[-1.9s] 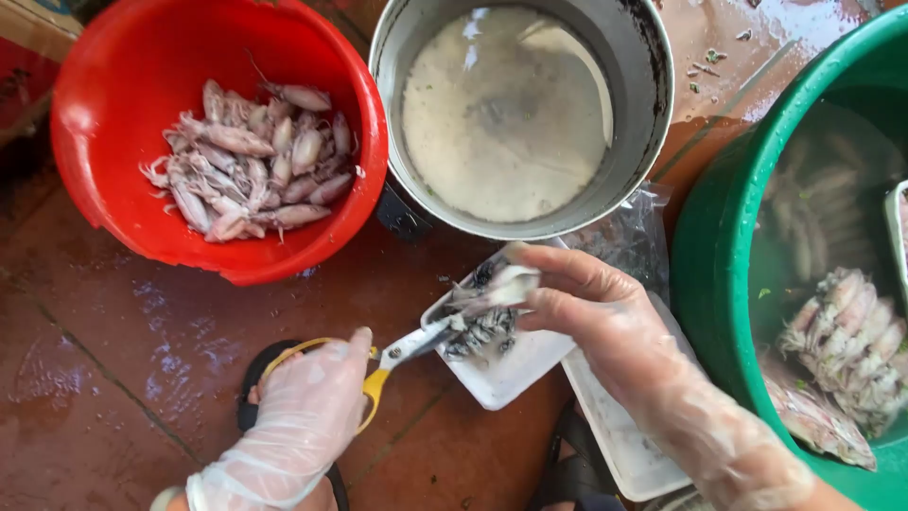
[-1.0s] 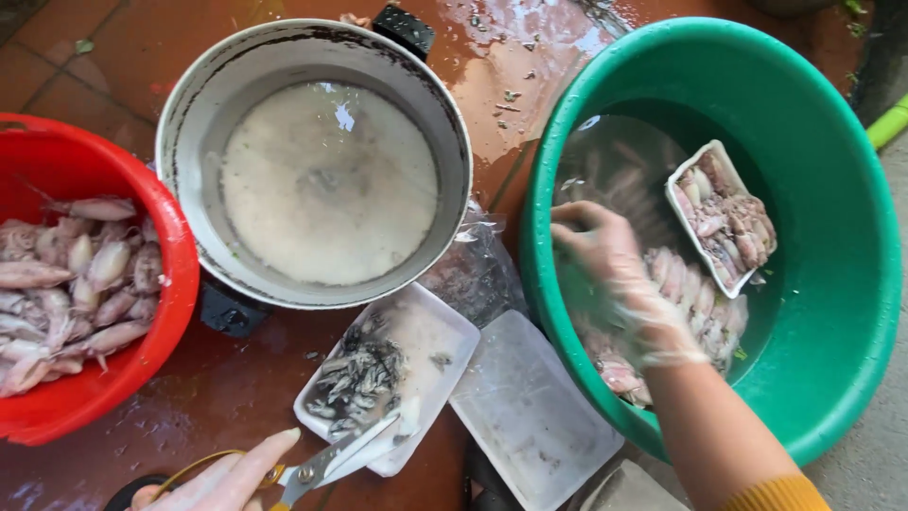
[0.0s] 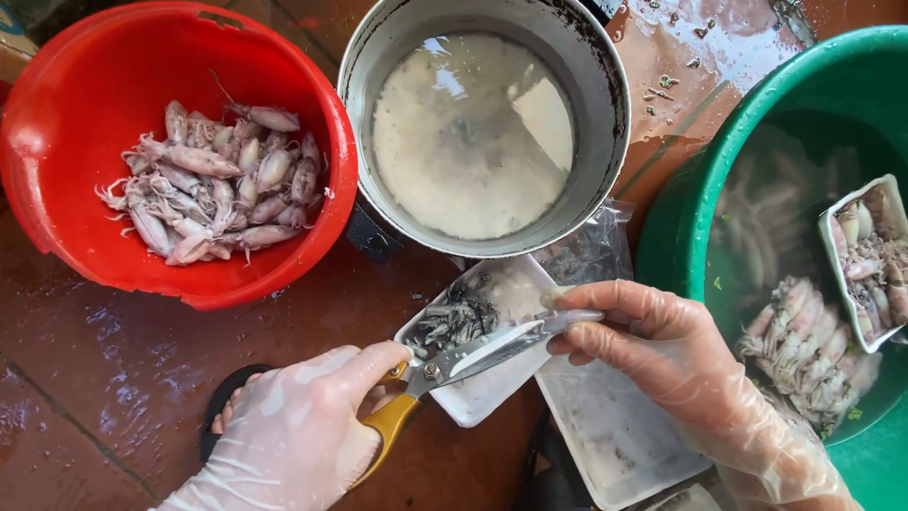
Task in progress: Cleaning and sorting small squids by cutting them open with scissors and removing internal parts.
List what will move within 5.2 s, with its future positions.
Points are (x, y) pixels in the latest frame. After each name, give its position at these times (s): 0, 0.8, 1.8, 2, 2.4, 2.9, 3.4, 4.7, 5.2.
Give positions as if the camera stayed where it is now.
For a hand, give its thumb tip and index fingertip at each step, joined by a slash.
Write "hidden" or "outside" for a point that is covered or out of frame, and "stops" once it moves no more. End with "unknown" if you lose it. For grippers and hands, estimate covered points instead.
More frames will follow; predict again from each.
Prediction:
yellow-handled scissors: (421, 378) (427, 400) (416, 413) (404, 402) (355, 361) (332, 383) (380, 393) (405, 424) (406, 406)
small grey-white squid: (562, 319) (547, 346) (506, 353) (478, 343) (439, 316) (405, 292) (485, 322) (480, 366) (499, 352)
left hand: (372, 409)/(404, 360) (402, 424)/(431, 390) (420, 458)/(433, 440) (407, 440)/(422, 416) (352, 400)/(364, 369) (322, 426)/(332, 387) (335, 429)/(370, 372) (404, 471)/(421, 445) (388, 449)/(395, 444)
right hand: (573, 335)/(557, 303) (560, 359)/(540, 329) (529, 368)/(500, 311) (526, 345)/(500, 327) (473, 284)/(465, 272) (417, 299)/(412, 279) (491, 328)/(485, 305) (493, 372)/(481, 355) (526, 348)/(509, 331)

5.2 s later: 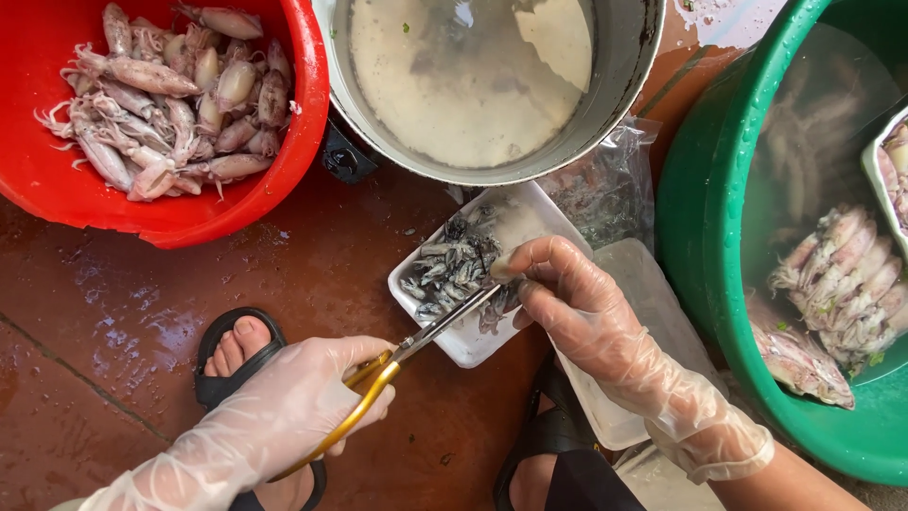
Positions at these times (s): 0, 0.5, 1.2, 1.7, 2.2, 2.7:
yellow-handled scissors: (399, 353) (402, 329) (399, 328) (405, 328) (417, 342) (406, 314)
small grey-white squid: (499, 295) (496, 282) (502, 278) (493, 276) (494, 286) (490, 327)
left hand: (380, 397)/(389, 391) (348, 378)/(372, 309) (342, 368)/(371, 311) (350, 366)/(402, 319) (415, 383)/(437, 354) (412, 354)/(433, 325)
right hand: (529, 291)/(511, 273) (521, 286)/(493, 265) (518, 281)/(502, 260) (512, 278)/(494, 264) (490, 309)/(480, 258) (496, 343)/(478, 303)

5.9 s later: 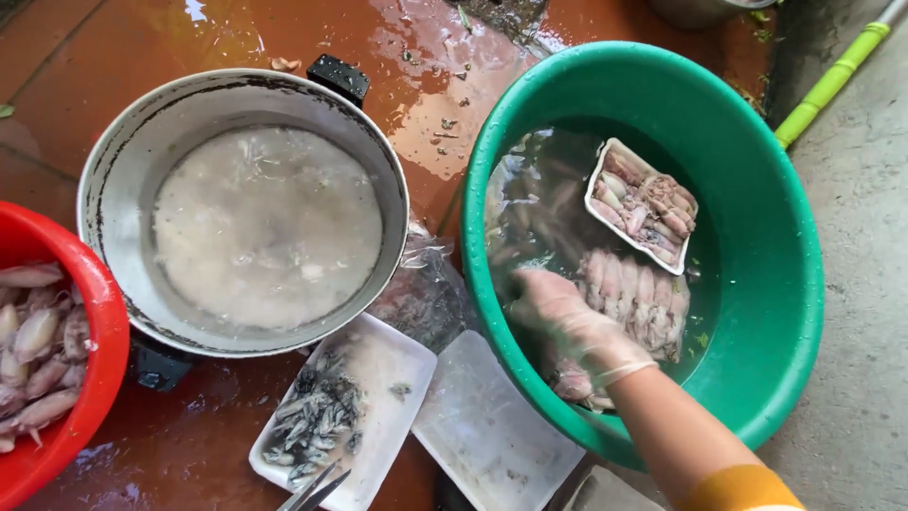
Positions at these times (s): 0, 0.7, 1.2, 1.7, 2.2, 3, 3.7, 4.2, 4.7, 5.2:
yellow-handled scissors: hidden (242, 496) (241, 502) outside outside outside (270, 499) (279, 508) (286, 500) outside
small pale squid: hidden (421, 348) (406, 367) (411, 381) (399, 422) (378, 415) (395, 396) (392, 412) (393, 424) (398, 416)
right hand: (513, 308)/(509, 293) (380, 392)/(365, 356) (357, 412)/(345, 367) (362, 427)/(341, 391) (331, 476)/(312, 444) (362, 450)/(339, 430) (370, 437)/(336, 401) (370, 453)/(336, 413) (368, 462)/(336, 422) (380, 451)/(353, 407)

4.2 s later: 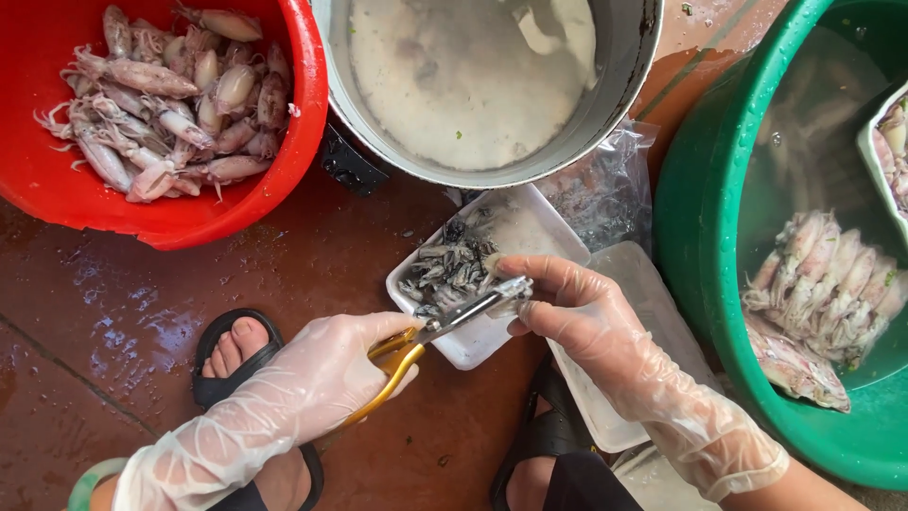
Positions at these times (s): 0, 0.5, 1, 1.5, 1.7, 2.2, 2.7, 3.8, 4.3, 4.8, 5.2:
yellow-handled scissors: (424, 334) (423, 330) (412, 337) (417, 334) (418, 327) (406, 328) (410, 331) (338, 339) (393, 347) (386, 344) (371, 289)
small pale squid: (508, 294) (504, 305) (511, 300) (500, 309) (503, 301) (510, 291) (498, 306) (524, 8) (145, 133) stops
left hand: (409, 365)/(426, 334) (379, 368)/(406, 315) (370, 378)/(391, 326) (383, 364)/(409, 325) (407, 364)/(424, 332) (353, 372)/(378, 312) (370, 366)/(408, 320) (322, 371)/(329, 315) (367, 311)/(332, 325) (359, 365)/(383, 307) (319, 326)/(352, 252)
right hand: (528, 320)/(498, 269) (522, 327)/(492, 278) (533, 322)/(511, 270) (523, 337)/(491, 280) (524, 327)/(502, 280) (523, 319)/(500, 265) (507, 327)/(485, 278) (517, 8)/outside outside (690, 179)/(698, 185) (799, 131)/(781, 133)

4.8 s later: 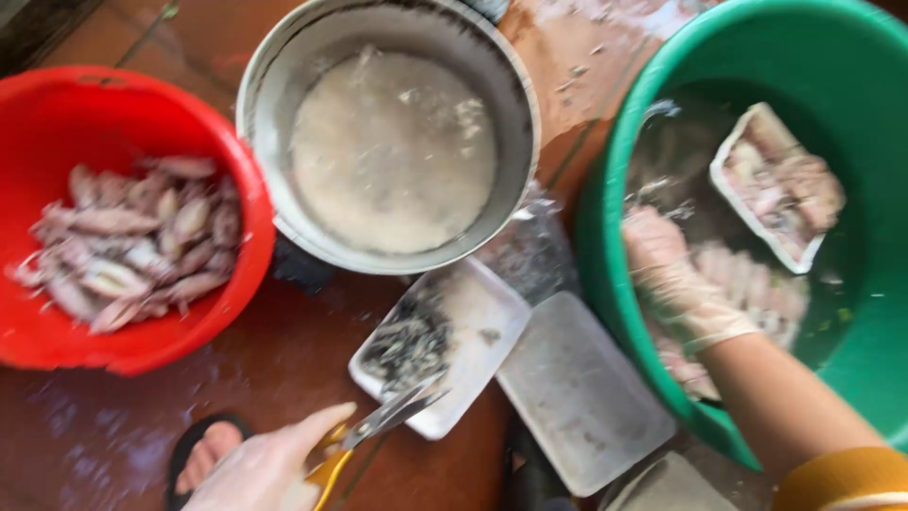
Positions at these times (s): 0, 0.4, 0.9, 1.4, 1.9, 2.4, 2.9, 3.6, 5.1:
yellow-handled scissors: (352, 437) (331, 388) (290, 206) (324, 391) (312, 407) (324, 411) (324, 434) (328, 416) (343, 393)
small pink squid: hidden (654, 218) (598, 214) (463, 278) (430, 296) (425, 314) (422, 345) stops
left hand: (326, 464)/(347, 400) (284, 433)/(309, 356) (333, 221)/(296, 221) (299, 422)/(295, 387) (298, 447)/(303, 411) (327, 449)/(323, 437) (324, 475)/(341, 447) (297, 464)/(299, 407) (303, 448)/(317, 371)
right hand: (604, 236)/(614, 238) (660, 199)/(651, 199) (632, 206)/(604, 174) (453, 285)/(439, 253) (403, 307)/(394, 276) (386, 343)/(377, 303) (410, 364)/(368, 302) (426, 349)/(394, 331) (415, 363)/(398, 332)

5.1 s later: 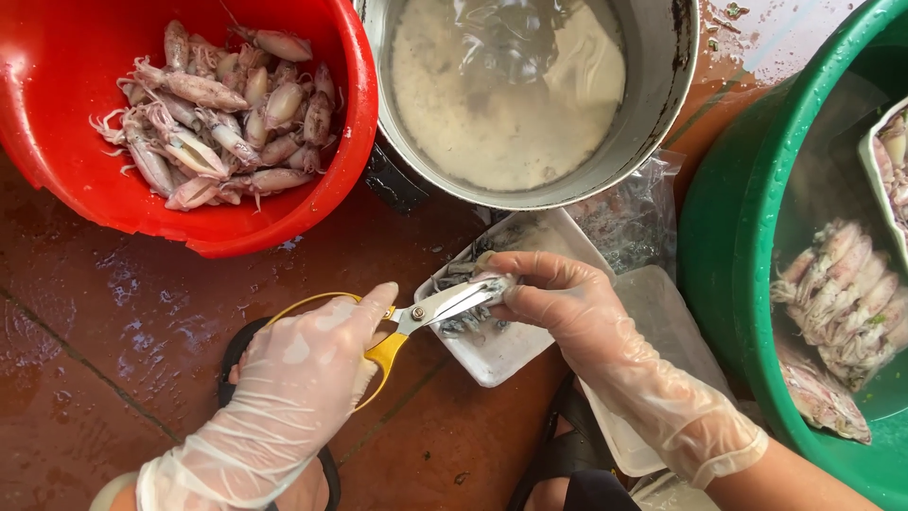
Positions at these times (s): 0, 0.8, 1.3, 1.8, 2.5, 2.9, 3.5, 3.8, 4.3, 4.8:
yellow-handled scissors: (410, 318) (382, 327) (392, 327) (402, 326) (438, 301) (433, 323) (447, 341) (427, 355) (421, 334) (425, 325)
small pink squid: (490, 288) (284, 121) hidden hidden (223, 31) stops
small pale squid: hidden hidden hidden (820, 137) (612, 237) (594, 260) (553, 296) (534, 292) (522, 285) (531, 275)
left hand: (363, 363)/(388, 290) (336, 366)/(363, 298) unknown
right hand: (503, 302)/(487, 266) (652, 131)/(637, 4) (817, 170)/(816, 155) (808, 158)/(807, 133) (624, 264)/(605, 204) (605, 282)/(590, 234) (561, 318)/(544, 272) (544, 305)/(524, 271) (559, 296)/(529, 259) (556, 290)/(525, 252)

